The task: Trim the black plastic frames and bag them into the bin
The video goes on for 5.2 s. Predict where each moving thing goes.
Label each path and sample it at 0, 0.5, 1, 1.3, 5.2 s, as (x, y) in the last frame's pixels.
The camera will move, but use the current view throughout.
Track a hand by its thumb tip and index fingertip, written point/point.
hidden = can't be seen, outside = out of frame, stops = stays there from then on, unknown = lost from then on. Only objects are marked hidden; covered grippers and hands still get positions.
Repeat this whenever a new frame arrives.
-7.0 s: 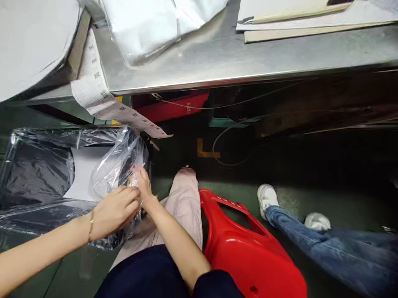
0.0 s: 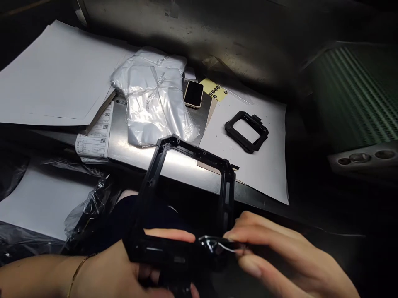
large black plastic frame: (185, 207) (185, 213) (183, 208) (183, 213) (201, 222)
metal nail clippers: (218, 245) (240, 230) (262, 216) (222, 206) hidden
left hand: (184, 297)/(193, 238) outside/(190, 240) (180, 291)/(185, 234) outside/(189, 238) (177, 282)/(192, 218)

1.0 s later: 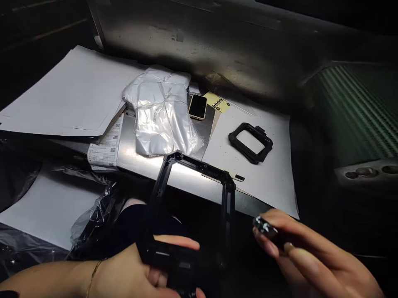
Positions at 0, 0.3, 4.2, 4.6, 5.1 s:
large black plastic frame: (190, 219) (191, 224) (208, 234) (216, 237) (223, 238)
metal nail clippers: (267, 229) (229, 218) hidden hidden hidden
left hand: outside/(192, 246) outside/(196, 250) (187, 294)/(199, 230) (194, 294)/(207, 228) unknown
right hand: (272, 243)/(256, 228) (238, 222)/(227, 216) unknown

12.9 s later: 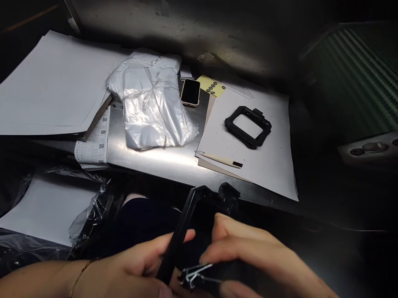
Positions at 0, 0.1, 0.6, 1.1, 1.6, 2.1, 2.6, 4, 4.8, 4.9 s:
large black plastic frame: (202, 248) (207, 247) (167, 222) (152, 212) (172, 237) (179, 237) (177, 242) (180, 246) (176, 249) (175, 250)
metal nail clippers: hidden (242, 219) (212, 211) (243, 156) stops
cream-handled craft knife: (220, 159) (220, 159) (220, 159) (220, 159) (225, 155) (223, 202) (210, 204) (218, 210) (215, 216) (215, 217)
left hand: (183, 296)/(210, 241) (179, 279)/(204, 229) (167, 158)/(172, 166) (173, 145)/(179, 161) (194, 178)/(196, 194) (203, 176)/(198, 203) (205, 180)/(197, 208) (207, 184)/(200, 209) (203, 186)/(192, 216) (202, 188)/(190, 218)

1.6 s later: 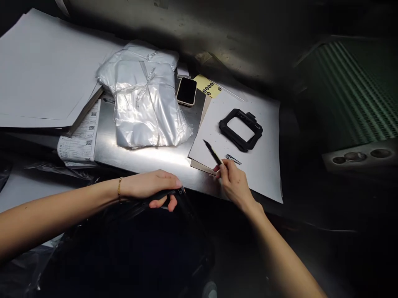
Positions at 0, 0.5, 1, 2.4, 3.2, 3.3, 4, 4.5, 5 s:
large black plastic frame: (159, 244) (166, 245) (164, 250) (167, 254) (162, 259) (161, 260) (150, 253) (146, 251) (147, 247)
cream-handled craft knife: (218, 161) (216, 217) (205, 216) (209, 219) (205, 223) (205, 224) (224, 177) (223, 180) (223, 180)
left hand: (185, 182)/(186, 198) (194, 180)/(188, 208) (196, 185)/(186, 213) (198, 189)/(190, 213) (193, 192)/(181, 222) (193, 193)/(178, 224) (178, 184)/(172, 214) (171, 180)/(155, 218) (170, 178)/(169, 207)
right hand: (219, 165)/(216, 165) (246, 236)/(220, 205) (240, 234)/(213, 209) (247, 238)/(215, 215) (248, 250)/(209, 221) (251, 254)/(211, 222) (228, 186)/(223, 174) (170, 201)/(165, 200) (203, 211)/(196, 219)

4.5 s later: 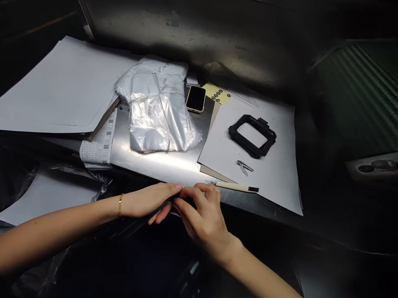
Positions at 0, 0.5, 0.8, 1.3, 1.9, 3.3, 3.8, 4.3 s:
large black plastic frame: (159, 248) (159, 246) (156, 242) (123, 188) (129, 200) (128, 211) (139, 245) (125, 263)
clear plastic bag: hidden hidden hidden (176, 118) (178, 136) (184, 183) (162, 175) (148, 229)
left hand: (182, 182)/(166, 218) (181, 180)/(179, 209) (167, 191)/(173, 199) (108, 187)/(108, 196) (117, 185)/(119, 194) (102, 203)/(119, 197) (136, 202)/(140, 210) (117, 211)/(115, 230)
right hand: (181, 202)/(176, 202) (213, 214)/(206, 222) (196, 241)/(191, 244) (175, 144)/(174, 142) (181, 153)/(183, 160) (197, 178)/(204, 191) (173, 209)/(183, 218) unknown

